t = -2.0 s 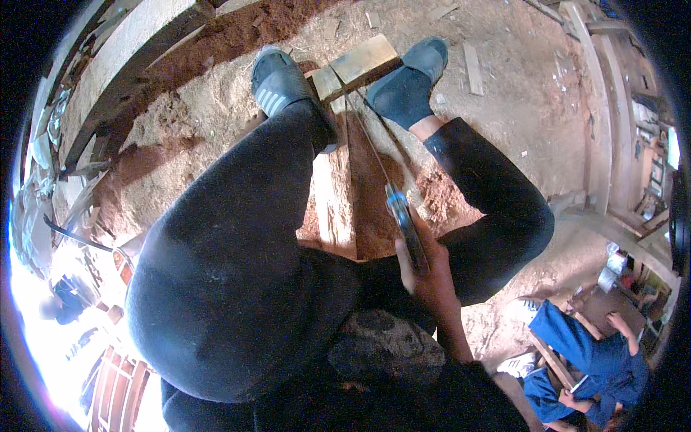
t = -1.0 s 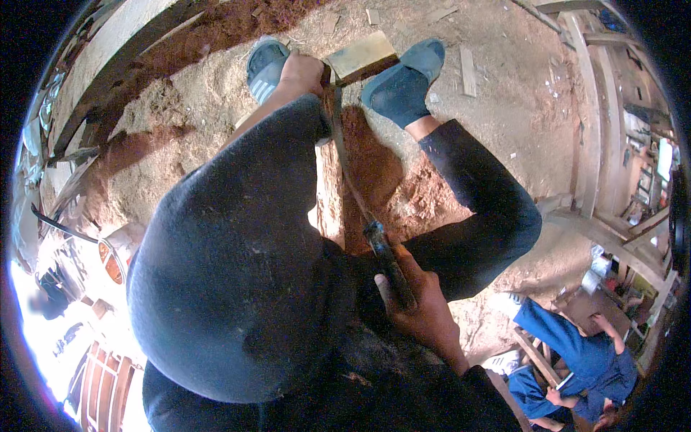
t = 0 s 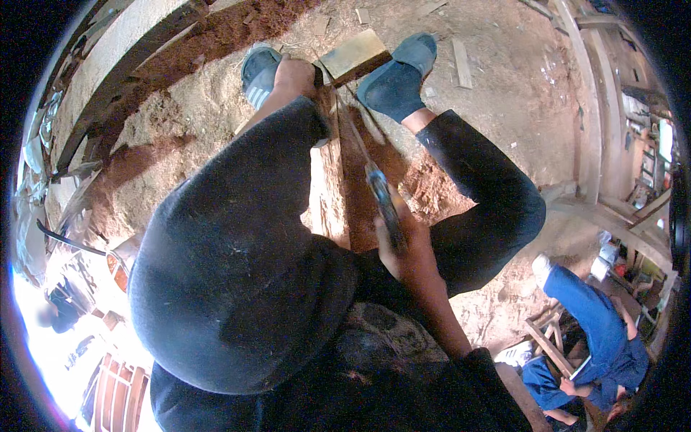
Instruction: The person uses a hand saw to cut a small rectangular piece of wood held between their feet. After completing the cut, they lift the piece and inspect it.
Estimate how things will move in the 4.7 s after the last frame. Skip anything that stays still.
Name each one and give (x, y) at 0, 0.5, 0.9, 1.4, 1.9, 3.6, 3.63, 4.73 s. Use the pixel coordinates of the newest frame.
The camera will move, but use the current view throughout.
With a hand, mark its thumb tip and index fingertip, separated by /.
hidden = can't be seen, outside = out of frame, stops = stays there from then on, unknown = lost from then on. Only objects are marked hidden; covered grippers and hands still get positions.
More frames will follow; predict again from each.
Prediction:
hand saw with black and blue handle: (370, 167) (384, 190) (384, 202) (368, 160) (384, 202) (364, 158) (367, 156) (376, 186)
right hand: (385, 229)/(393, 193) (389, 254)/(400, 205) (391, 261)/(403, 215) (388, 234)/(391, 195) (396, 260)/(402, 219) (380, 229)/(391, 179) (376, 224)/(389, 174) (376, 249)/(379, 231)

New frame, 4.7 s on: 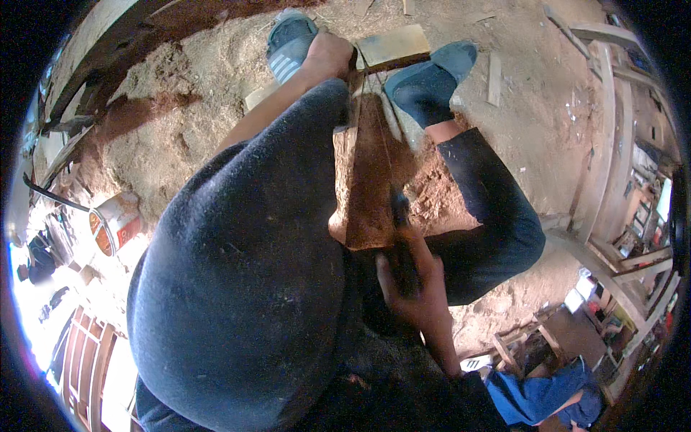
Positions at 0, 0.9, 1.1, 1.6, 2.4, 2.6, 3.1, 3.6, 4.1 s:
hand saw with black and blue handle: (396, 194) (394, 195) (382, 186) (375, 176) (397, 192) (397, 190) (412, 210) (386, 171) (399, 205)
left hand: (345, 66)/(338, 62) (344, 68)/(336, 61) (330, 61)/(323, 54) (332, 69)/(326, 58) (343, 73)/(331, 59) (340, 75)/(327, 58) (341, 73)/(328, 57) (342, 72)/(329, 56) (332, 69)/(320, 49)
right hand: (384, 258)/(391, 241) (377, 272)/(386, 237) (361, 270)/(376, 225) (355, 243)/(389, 195) (397, 256)/(411, 203) (400, 256)/(414, 200) (404, 279)/(428, 222) (384, 243)/(403, 197) (392, 273)/(417, 221)

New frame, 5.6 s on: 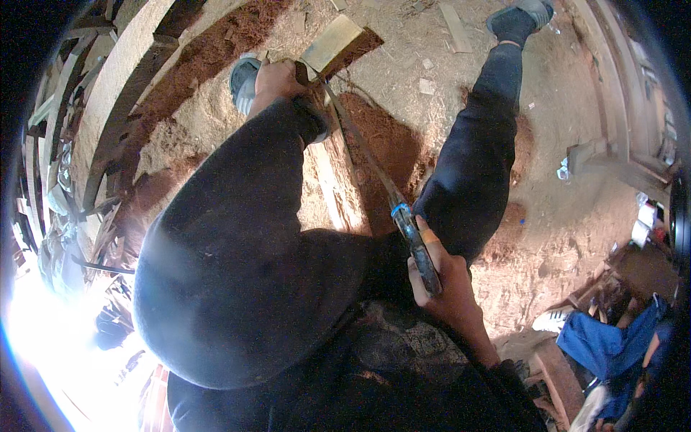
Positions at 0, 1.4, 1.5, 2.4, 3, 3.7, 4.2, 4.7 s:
hand saw with black and blue handle: (396, 200) (399, 191) (398, 196) (374, 164) (402, 198) (389, 189) (385, 187) (371, 161)
right hand: (411, 268)/(423, 218) (423, 253)/(424, 213) (421, 252)/(422, 211) (404, 225)/(399, 177) (428, 260)/(424, 215) (410, 262)/(413, 207) (404, 257)/(410, 200) (394, 238)/(400, 183)

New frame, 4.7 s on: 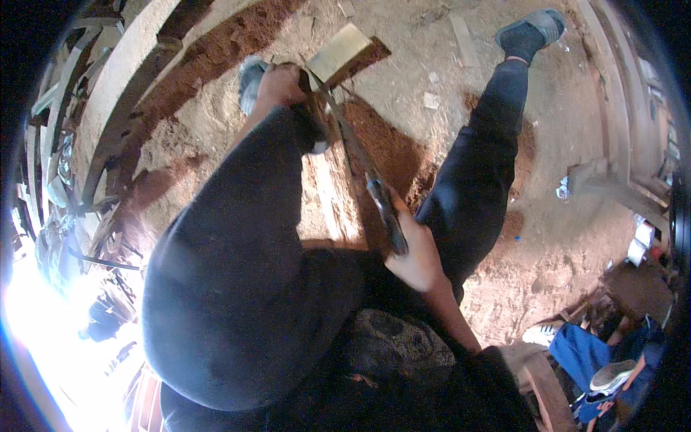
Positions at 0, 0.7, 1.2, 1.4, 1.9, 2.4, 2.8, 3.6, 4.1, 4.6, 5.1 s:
hand saw with black and blue handle: (371, 176) (365, 177) (380, 196) (378, 186) (380, 182) (393, 213) (391, 203) (385, 203) (367, 177) (380, 223) (413, 235)
left hand: (310, 100)/(296, 77) (316, 94)/(292, 75) (306, 94)/(285, 76) (325, 95)/(299, 75) (315, 94)/(293, 78) (310, 94)/(290, 77) stops
right hand: (389, 254)/(399, 200) (385, 243)/(390, 188) (395, 262)/(404, 211) (394, 257)/(403, 207) (395, 249)/(405, 200) (400, 276)/(415, 226) (402, 265)/(415, 216) (392, 265)/(404, 212) (382, 247)/(393, 197) (391, 277)/(397, 237) (429, 289)/(435, 253)

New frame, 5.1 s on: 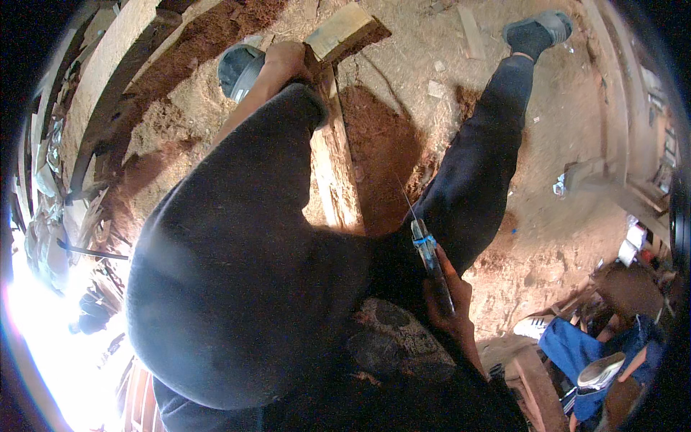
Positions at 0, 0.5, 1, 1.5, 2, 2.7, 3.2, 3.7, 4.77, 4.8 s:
hand saw with black and blue handle: (417, 224) (407, 195) (413, 181) (411, 184) (400, 177) (382, 171) (385, 166) (394, 203) (410, 205) (406, 200)
small rectangular piece of wood: (317, 48) (319, 53) (328, 47) (339, 46) (325, 49) (323, 43) (323, 49) (323, 45) (328, 50) (325, 50)
left hand: (311, 81)/(298, 63) (305, 71)/(302, 62) (326, 72)/(310, 54) (341, 63)/(321, 41) (331, 65)/(307, 43) (328, 55)/(305, 38) (329, 64)/(307, 45) (322, 64)/(306, 42) (331, 69)/(311, 52) (331, 69)/(311, 52)
right hand: (431, 279)/(439, 243) (416, 255)/(431, 214) (424, 239)/(435, 204) (419, 239)/(430, 203) (414, 241)/(420, 201) (400, 238)/(401, 194) (406, 230)/(408, 188) (404, 263)/(411, 226) (419, 279)/(434, 237) (416, 273)/(430, 230)

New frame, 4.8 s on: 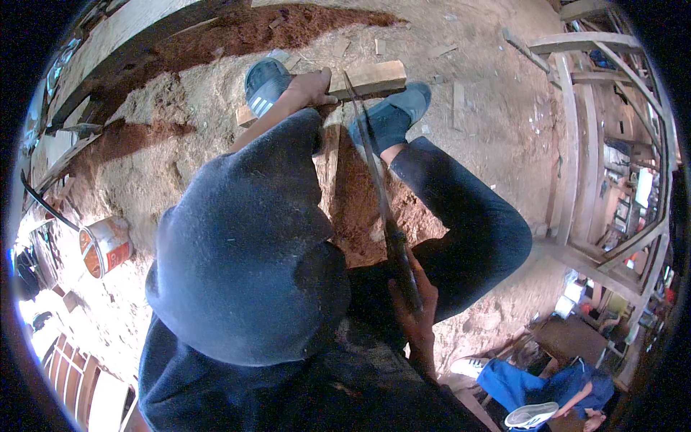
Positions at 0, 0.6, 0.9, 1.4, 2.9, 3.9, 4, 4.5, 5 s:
hand saw with black and blue handle: (390, 226) (372, 225) (367, 210) (361, 179) (366, 212) (376, 207) (372, 206) (361, 213) (363, 212)
left hand: (335, 103)/(322, 81) (333, 96)/(318, 76) (324, 94)/(314, 76) (324, 96)/(320, 73) (314, 96)/(313, 73) (323, 85)/(321, 75) (326, 97)/(325, 75) (334, 108)/(332, 82) (334, 111)/(331, 69)
right hand: (392, 287)/(406, 253) (371, 277)/(384, 246) (372, 260)/(382, 225) (368, 242)/(371, 208) (359, 270)/(380, 229) (375, 259)/(388, 223) (372, 259)/(386, 225) (363, 268)/(377, 232) (362, 269)/(377, 232)

